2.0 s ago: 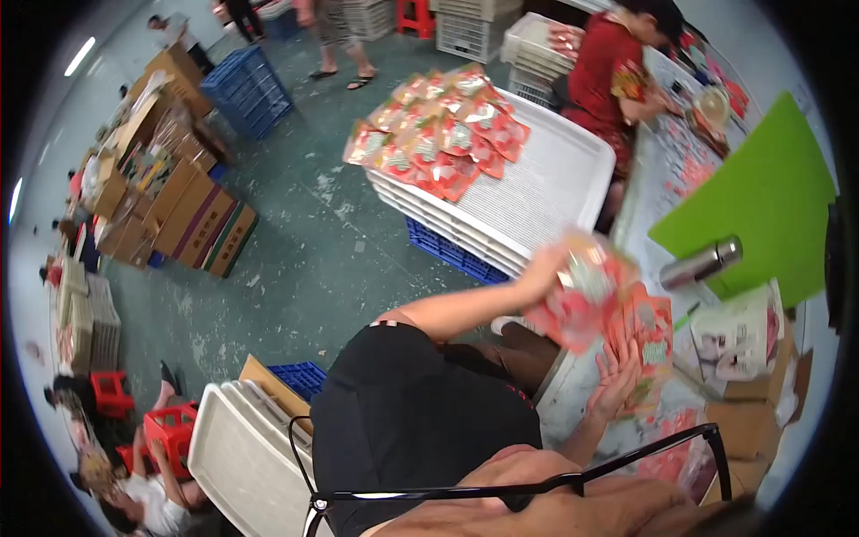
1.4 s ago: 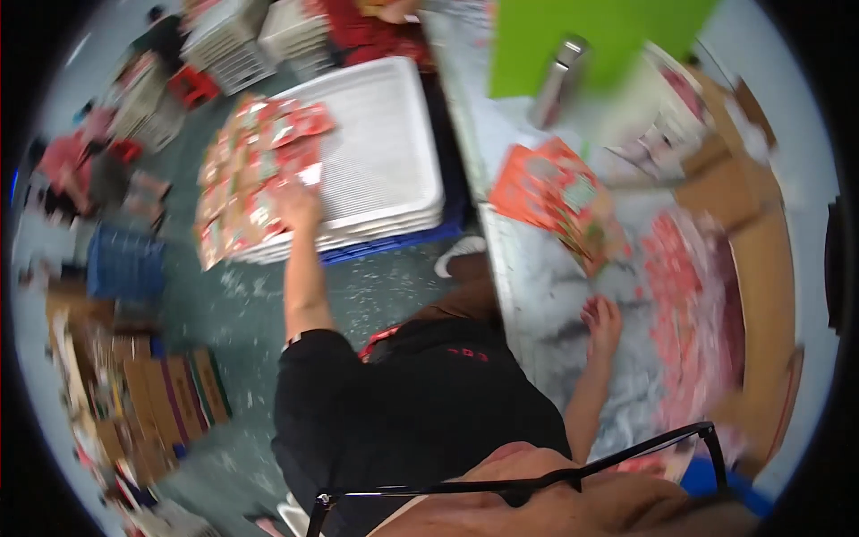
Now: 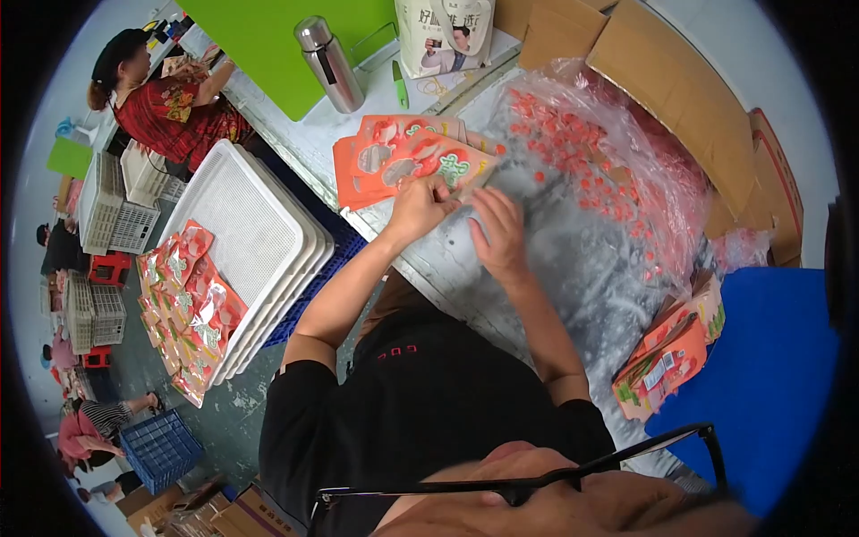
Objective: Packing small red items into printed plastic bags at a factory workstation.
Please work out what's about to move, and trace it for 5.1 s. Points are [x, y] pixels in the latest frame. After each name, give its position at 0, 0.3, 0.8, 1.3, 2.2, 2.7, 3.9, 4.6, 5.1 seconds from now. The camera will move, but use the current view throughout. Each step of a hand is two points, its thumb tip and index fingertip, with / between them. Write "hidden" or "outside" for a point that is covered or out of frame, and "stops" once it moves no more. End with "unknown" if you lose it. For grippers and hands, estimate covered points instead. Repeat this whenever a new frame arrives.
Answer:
red printed candy pouch: [438, 165] [433, 203] [414, 278] [419, 264] [455, 268] [448, 261] [438, 270] [455, 248] [480, 257]
handful of small red candies: hidden hidden hidden hidden [528, 148] [518, 217] [527, 242] [500, 246] [491, 242]
left hand: [452, 202]/[438, 201] [455, 218]/[447, 224] [439, 293]/[437, 288] [451, 274]/[444, 271] [434, 293]/[449, 249] [426, 286]/[440, 238] [415, 287]/[427, 239] [442, 269]/[440, 219] [468, 275]/[467, 225]
right hand: [474, 219]/[475, 199] [465, 236]/[464, 225] [452, 292]/[456, 290] [435, 320]/[432, 298] [503, 148]/[511, 130] [528, 230]/[538, 200] [558, 265]/[565, 240] [490, 243]/[494, 231] [481, 233]/[491, 222]

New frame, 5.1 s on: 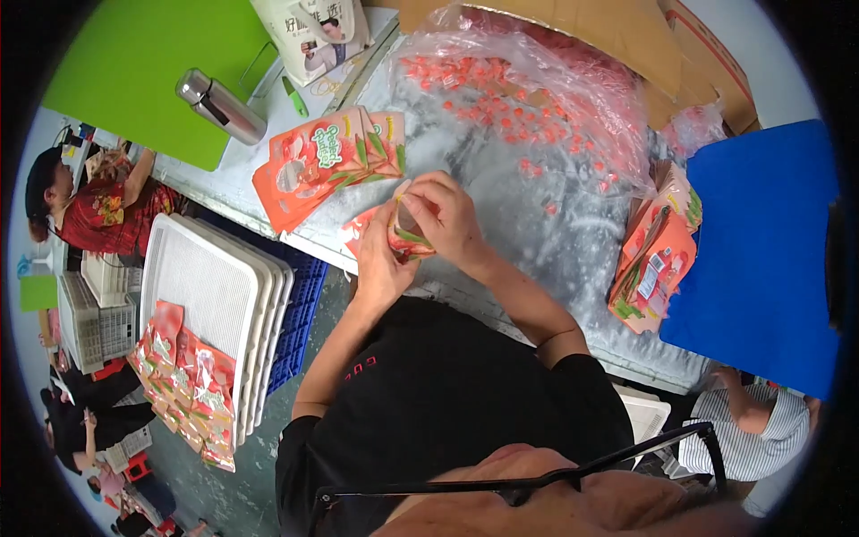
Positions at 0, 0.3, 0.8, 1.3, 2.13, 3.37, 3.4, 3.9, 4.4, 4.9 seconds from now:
red printed candy pouch: [396, 231] [407, 228] [400, 223] [373, 230] [352, 235] [387, 239] [388, 238] [397, 240] [409, 203] [405, 220]
stack of empty red pouches: [655, 254] [655, 254] [655, 254] [655, 254] [655, 254] [655, 254] [655, 254] [655, 254] [655, 254] [633, 244]
handful of small red candies: hidden hidden [465, 116] [465, 176] [432, 197] [464, 225] [468, 218] [423, 220] hidden hidden
left hand: [415, 250]/[393, 202] [423, 246]/[397, 198] [415, 250]/[384, 201] [385, 257]/[353, 210] [367, 253]/[334, 218] [398, 264]/[371, 215] [400, 264]/[374, 215] [432, 263]/[411, 210] [430, 232]/[406, 176] [423, 253]/[439, 200]
right hand: [405, 205]/[412, 191] [427, 185]/[415, 188] [439, 125]/[442, 107] [510, 167]/[503, 145] [425, 210]/[416, 173] [449, 230]/[450, 227] [450, 222]/[451, 219] [416, 207]/[419, 200] [630, 206]/[646, 193] [645, 238]/[659, 243]

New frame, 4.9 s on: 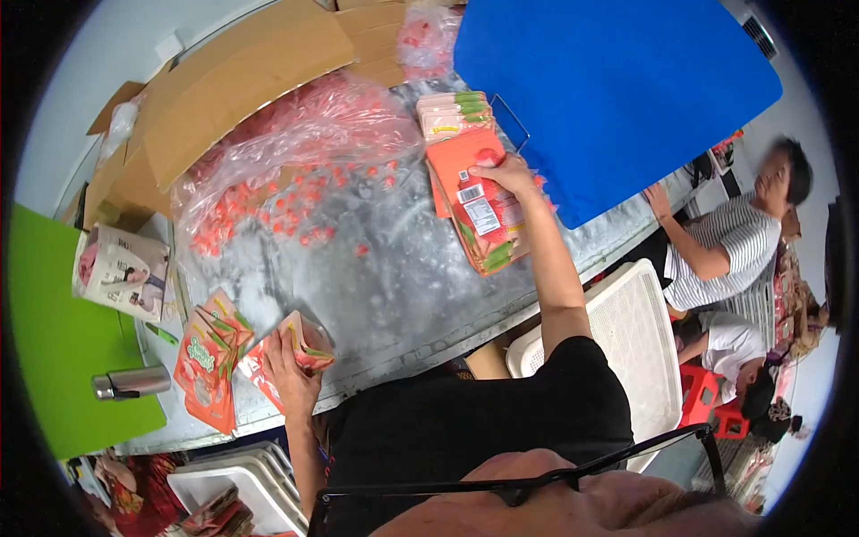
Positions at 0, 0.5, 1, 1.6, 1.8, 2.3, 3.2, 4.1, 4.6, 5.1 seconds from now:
stack of empty red pouches: [472, 185] [464, 191] [485, 208] [259, 309] [209, 461] outside [231, 526] [228, 522] stops
left hand: [318, 369]/[284, 331] [383, 271]/[368, 243] [468, 222]/[473, 212] [281, 356]/[235, 326] [234, 495]/[199, 482] outside [229, 516]/outside [226, 534]/[236, 520] outside unknown
right hand: [473, 172]/[493, 160] [468, 162]/[467, 160] [501, 179]/[476, 181] [286, 235]/[270, 204] [172, 417]/[153, 401] outside [213, 509]/[180, 492] [210, 511]/[178, 488] [201, 501]/[175, 483] [219, 400]/[203, 393]

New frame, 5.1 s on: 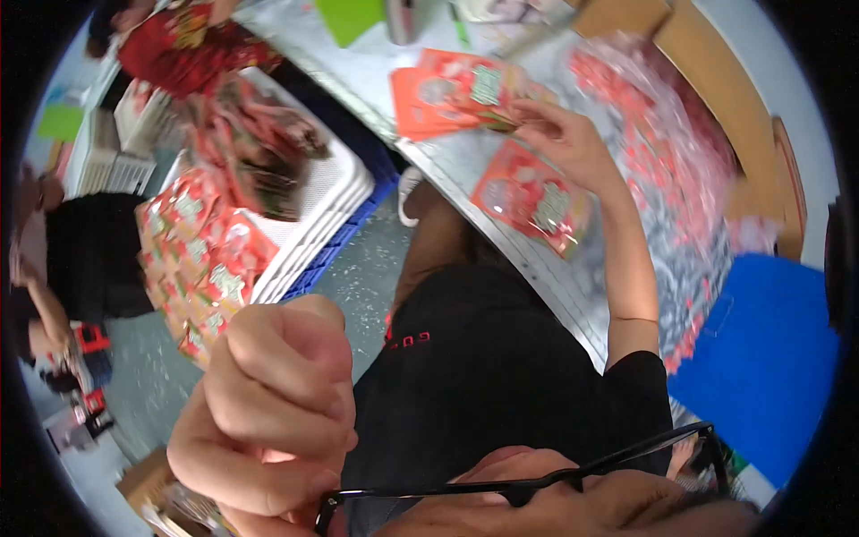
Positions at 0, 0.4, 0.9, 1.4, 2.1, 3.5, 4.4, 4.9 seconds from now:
red printed candy pouch: [534, 197] [534, 197] [543, 200] [536, 181] [519, 182] [570, 221] [562, 208] [538, 223]
handful of small red candies: hidden [644, 199] [644, 199] [621, 191] [606, 214] [640, 230] hidden hidden
left hand: outside [572, 270]/[627, 191] [529, 236]/[574, 193] [535, 212]/[543, 138] [525, 219]/[515, 141] [548, 243]/[576, 172] [566, 255]/[561, 161] [542, 248]/[556, 215]
right hand: [519, 139]/[507, 111] [640, 258]/[643, 239] [614, 223]/[643, 204] [595, 193]/[613, 172] [592, 231]/[614, 206] [650, 208]/[642, 202] [566, 238]/[565, 223] [567, 247]/[558, 239]

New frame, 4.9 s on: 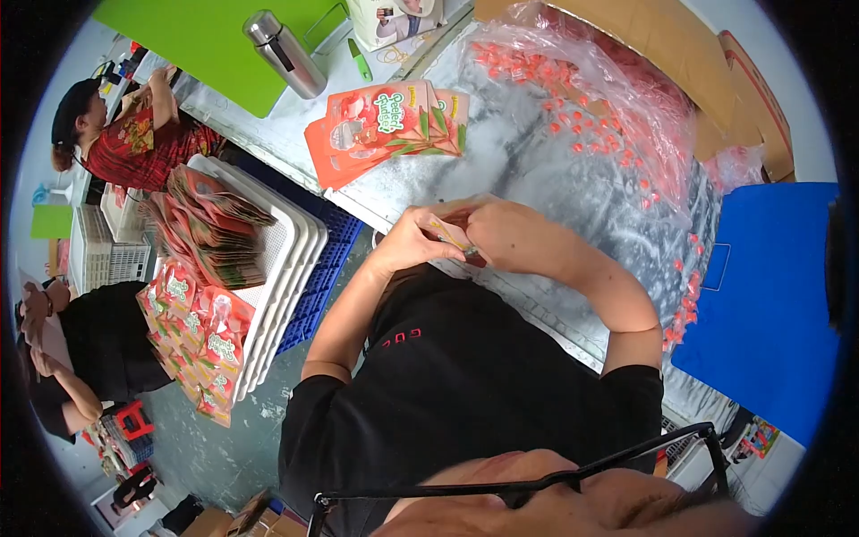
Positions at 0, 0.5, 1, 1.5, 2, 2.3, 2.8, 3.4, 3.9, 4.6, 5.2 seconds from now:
red printed candy pouch: [450, 235] [452, 228] [453, 243] [455, 233] [472, 224] [461, 215] [422, 220] [415, 217] [416, 229] [423, 215] [408, 221]
left hand: [463, 258]/[472, 220] [443, 209]/[446, 192] [436, 210]/[443, 205] [445, 202]/[451, 200] [445, 201]/[450, 193] [428, 199]/[431, 185] [383, 219]/[384, 203] [379, 214]/[377, 203] [380, 214]/[388, 204] [396, 205]/[402, 197] [376, 208]/[393, 208]
right hand: [489, 250]/[481, 244] [483, 212]/[483, 197] [474, 216]/[472, 211] [485, 203]/[484, 200] [481, 194]/[475, 185] [469, 182]/[463, 170] [433, 176]/[430, 174] [424, 164]/[421, 164] [419, 183]/[415, 181] [425, 187]/[420, 181] [414, 193]/[407, 187]

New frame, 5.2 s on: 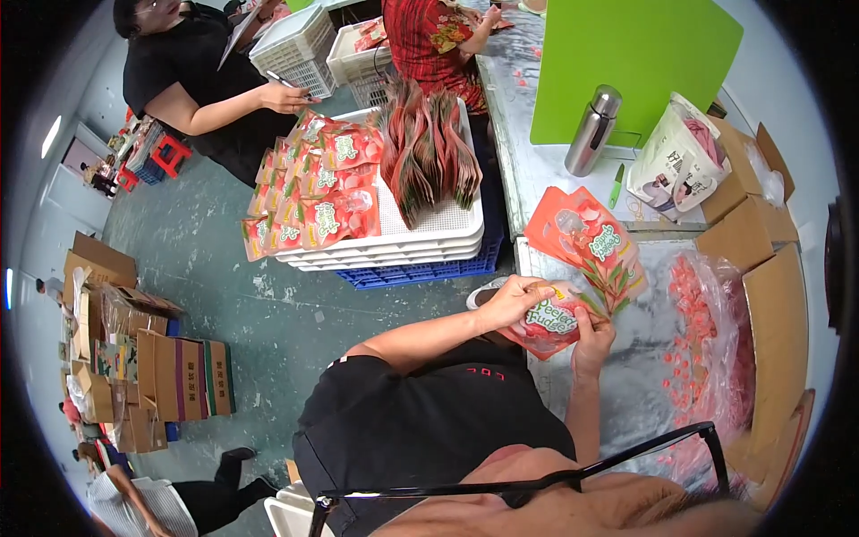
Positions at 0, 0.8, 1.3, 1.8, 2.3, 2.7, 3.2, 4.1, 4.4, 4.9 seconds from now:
red printed candy pouch: [550, 318] [534, 306] [440, 222] [306, 163] [373, 209] stops
red printed candy pouch: [592, 235] [592, 235] [592, 235] [592, 235] [592, 235] [592, 235] [595, 236] [576, 314] [564, 325] [569, 328]
left hand: [550, 290]/[554, 301] [527, 272]/[536, 284] [405, 202]/[424, 215] [295, 172]/[302, 168] [332, 168]/[308, 172] [617, 283]/[615, 266] [607, 269]/[595, 265] [587, 335]/[577, 331] [551, 363]/[545, 355] [562, 359]/[552, 359]
right hand: [577, 309]/[577, 300] [576, 292]/[574, 290] [589, 270]/[586, 255] [588, 295]/[583, 290] [599, 322]/[595, 318] [590, 337]/[589, 332] [675, 292]/[684, 292] [584, 355]/[590, 352] [566, 370]/[568, 366] [571, 366]/[577, 363]

